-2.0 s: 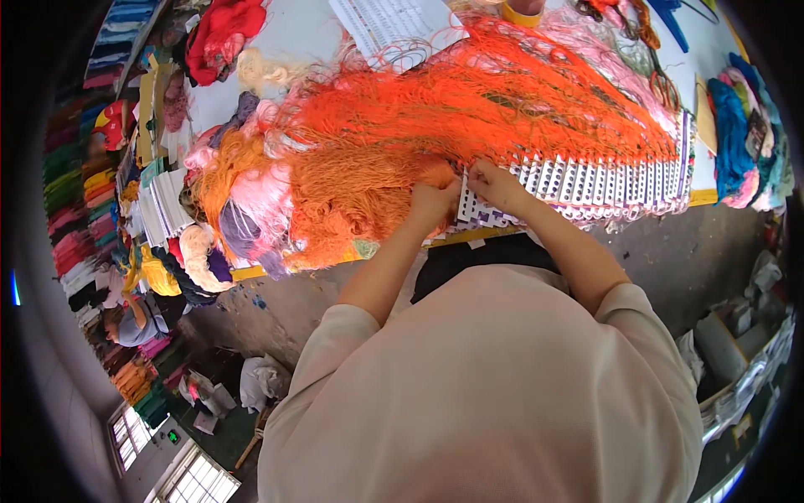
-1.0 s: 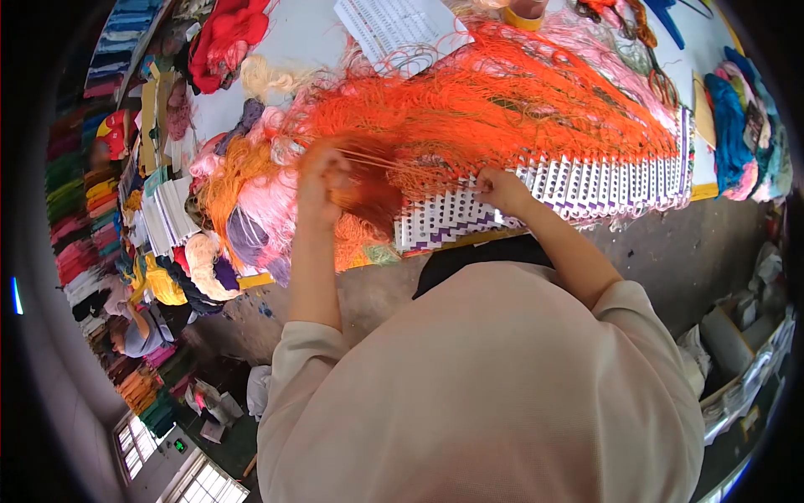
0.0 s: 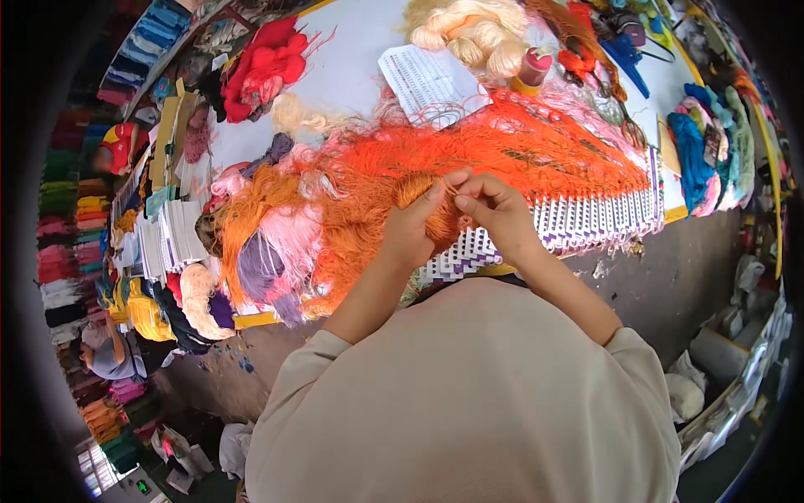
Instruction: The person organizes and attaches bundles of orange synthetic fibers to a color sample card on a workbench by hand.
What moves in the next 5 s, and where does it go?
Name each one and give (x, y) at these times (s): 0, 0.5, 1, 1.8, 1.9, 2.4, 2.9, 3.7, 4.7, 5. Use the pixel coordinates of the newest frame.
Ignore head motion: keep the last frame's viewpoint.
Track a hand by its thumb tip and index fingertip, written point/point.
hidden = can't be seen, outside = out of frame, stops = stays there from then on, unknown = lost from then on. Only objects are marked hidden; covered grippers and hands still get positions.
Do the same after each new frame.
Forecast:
bundle of orange fibers: (402, 199) (396, 210) (396, 210) (435, 213) (436, 213) (437, 212) (391, 189) (404, 200) (432, 190) (442, 188)
left hand: (437, 183)/(464, 175) (409, 177)/(423, 181) (425, 195)/(435, 192) (504, 221)/(503, 225) (502, 220)/(502, 222) (514, 225)/(515, 226) (348, 166)/(351, 163) (445, 186)/(472, 179) (483, 183)/(495, 183) (492, 178)/(501, 181)
right hand: (461, 202)/(460, 199) (547, 183)/(541, 189) (639, 206)/(636, 202) (511, 214)/(514, 214) (510, 216)/(513, 216) (510, 216)/(509, 215) (505, 232)/(508, 223) (469, 202)/(467, 200) (503, 193)/(499, 193) (508, 188)/(506, 190)

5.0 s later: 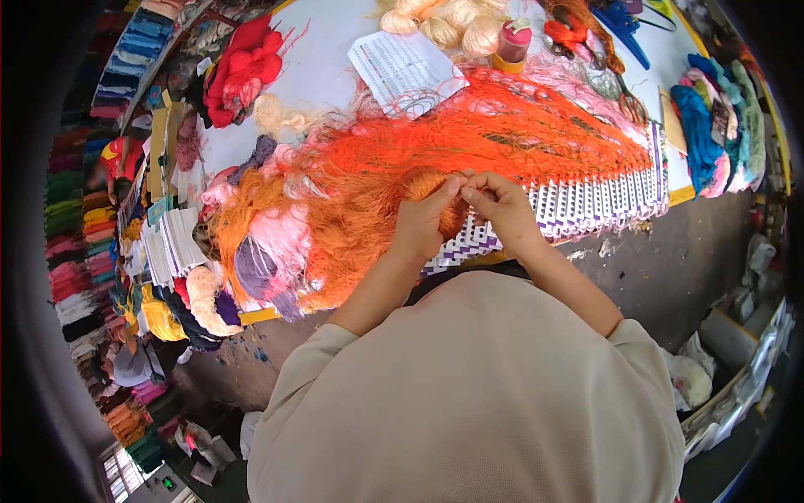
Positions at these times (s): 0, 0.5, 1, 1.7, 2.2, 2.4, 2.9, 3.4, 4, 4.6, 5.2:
bundle of orange fibers: (396, 195) (404, 206) (394, 208) (413, 206) (415, 199) (418, 201) (411, 207) (400, 211) (340, 234) (448, 189) (479, 193)
left hand: (450, 179)/(463, 180) (384, 175)/(392, 175) (448, 205)/(455, 207) (496, 204)/(495, 211) (481, 193)/(483, 195) (493, 198)/(499, 199) (501, 209)/(496, 212) (402, 187)/(407, 187) (272, 206)/(293, 191) (461, 199)/(489, 201) (514, 168)/(525, 160)
right hand: (467, 190)/(467, 190) (583, 166)/(579, 168) (574, 178)/(570, 175) (502, 199)/(503, 198) (503, 202)/(504, 203) (502, 202)/(504, 203) (500, 203)/(500, 201) (494, 216)/(502, 210) (523, 233)/(523, 228) (552, 124)/(556, 108) (536, 178)/(530, 176)

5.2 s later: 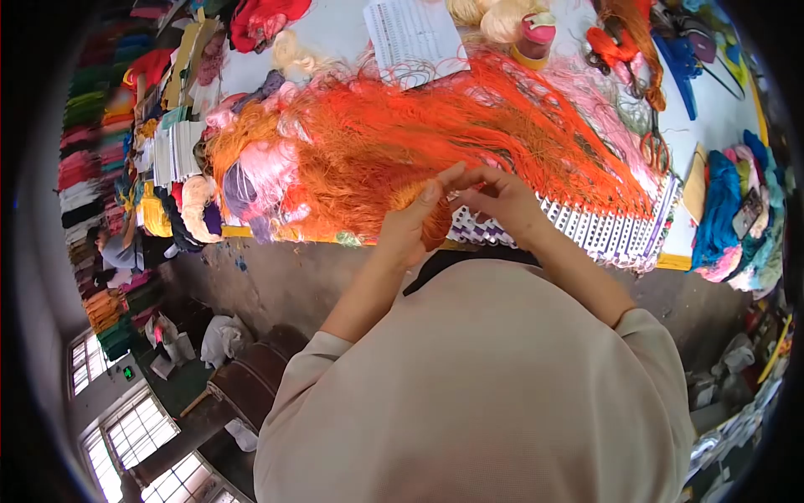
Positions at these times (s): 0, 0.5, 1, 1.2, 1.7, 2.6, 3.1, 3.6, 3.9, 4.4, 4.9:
bundle of orange fibers: (389, 195) (359, 219) (346, 221) (357, 210) (333, 184) (393, 178) (396, 179) (385, 181) (344, 172) (361, 182) (358, 193)
left hand: (430, 181)/(462, 171) (401, 206)/(442, 203) (395, 217)/(429, 213) (412, 206)/(437, 203) (309, 155)/(323, 149) (473, 199)/(469, 203) (463, 196)/(470, 198) (387, 150)/(392, 154) (325, 134)/(342, 131) (408, 179)/(449, 172) (409, 189)/(444, 185)
right hand: (466, 193)/(464, 189) (432, 220)/(428, 217) (427, 230)/(425, 229) (448, 227)/(445, 228) (711, 272)/(707, 268) (479, 197)/(482, 196) (476, 201)/(478, 199) (469, 212)/(478, 201) (466, 211)/(475, 202) (430, 201)/(432, 195) (435, 209)/(434, 209)

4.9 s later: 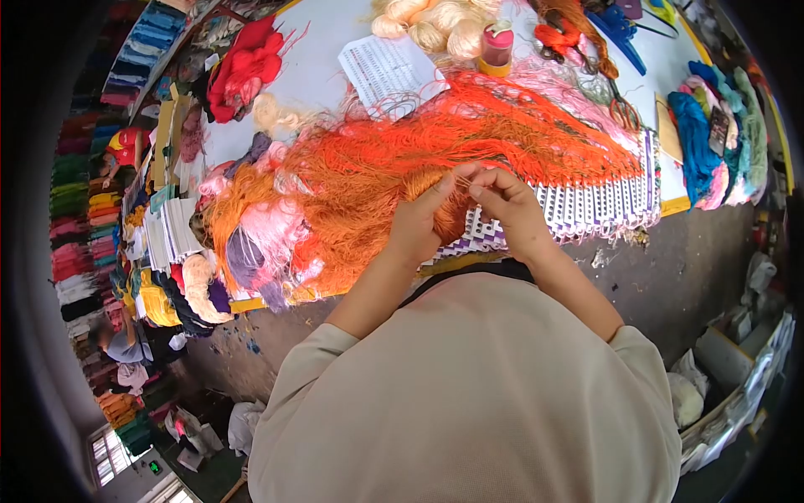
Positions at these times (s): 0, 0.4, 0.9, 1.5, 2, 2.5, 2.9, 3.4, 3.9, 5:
bundle of orange fibers: (396, 195) (399, 198) (407, 195) (394, 195) (414, 192) (413, 190) (417, 188) (421, 192) (424, 183) (389, 174)
left hand: (447, 177)/(474, 170) (460, 187)/(474, 175) (444, 175)/(460, 180) (456, 192)/(461, 196) (496, 199)/(494, 204) (485, 199)/(486, 201) (479, 190)/(484, 191) (500, 202)/(507, 199) (422, 162)/(425, 163) (422, 173)/(458, 144)
right hand: (474, 191)/(473, 193) (483, 191)/(481, 193) (547, 167)/(542, 172) (582, 188)/(579, 186) (502, 195)/(504, 195) (504, 198)/(505, 198) (504, 199)/(503, 198) (500, 198)/(501, 195) (496, 210)/(501, 200) (696, 434)/(587, 462)

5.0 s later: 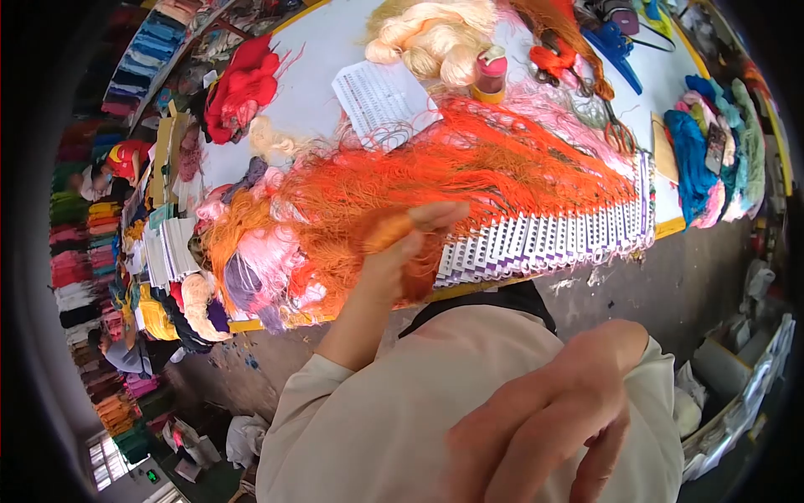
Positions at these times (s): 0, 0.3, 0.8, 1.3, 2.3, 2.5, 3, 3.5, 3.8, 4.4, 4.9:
bundle of orange fibers: (374, 233) (379, 230) (384, 245) (379, 247) (389, 224) (403, 221) (419, 221) (413, 222) (423, 229) (421, 227) (353, 231)
left hand: (405, 236)/(444, 197) (407, 214)/(461, 187) (425, 221)/(468, 210) (440, 232)/(465, 220) (428, 209)/(437, 212) (483, 231)/(479, 240) (495, 226)/(493, 232) (485, 222)/(487, 226) (484, 225)/(492, 222) (453, 219)/(453, 222) (370, 215)/(384, 207)
right hand: outside (524, 390)/(489, 369) (463, 239)/(461, 241) (471, 234)/(465, 238) (620, 206)/(618, 207) (527, 216)/(527, 217) (502, 225)/(504, 224) (501, 231)/(501, 228) (501, 233)/(500, 228) (502, 244)/(504, 231) (492, 249)/(498, 231)

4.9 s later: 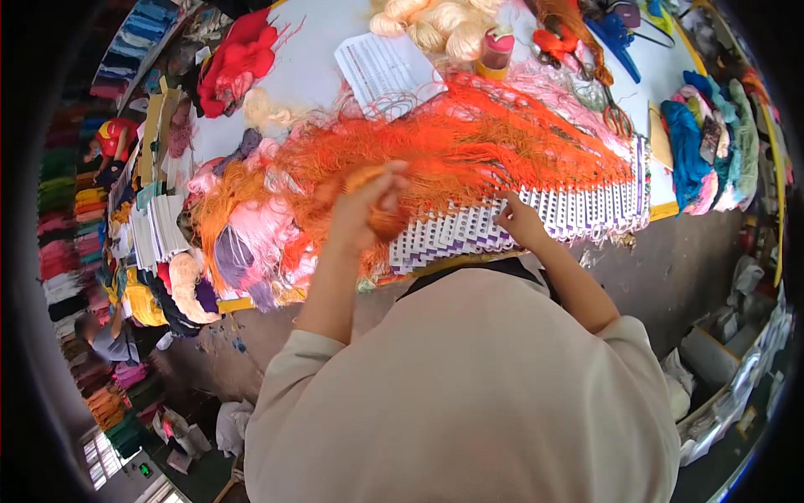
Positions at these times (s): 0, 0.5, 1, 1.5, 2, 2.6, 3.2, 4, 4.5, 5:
bundle of orange fibers: (364, 189) (388, 192) (398, 197) (417, 194) (429, 189) (425, 182) (389, 192) (411, 197) (425, 199) (431, 193)
left hand: (383, 172)/(397, 165) (454, 184)/(479, 178) (470, 193)/(484, 186) (486, 191)/(499, 186) (498, 189)/(506, 182) (486, 177)/(500, 170) (349, 166)/(354, 168) (488, 197)/(490, 202) (510, 199)/(507, 202) (501, 190)/(501, 194)
right hand: (496, 217)/(502, 200) (479, 199)/(477, 197) (496, 202)/(490, 203) (510, 197)/(502, 198) (514, 192)/(510, 195) (518, 188)/(511, 195) (635, 200)/(633, 202) (515, 197)/(516, 199) stops

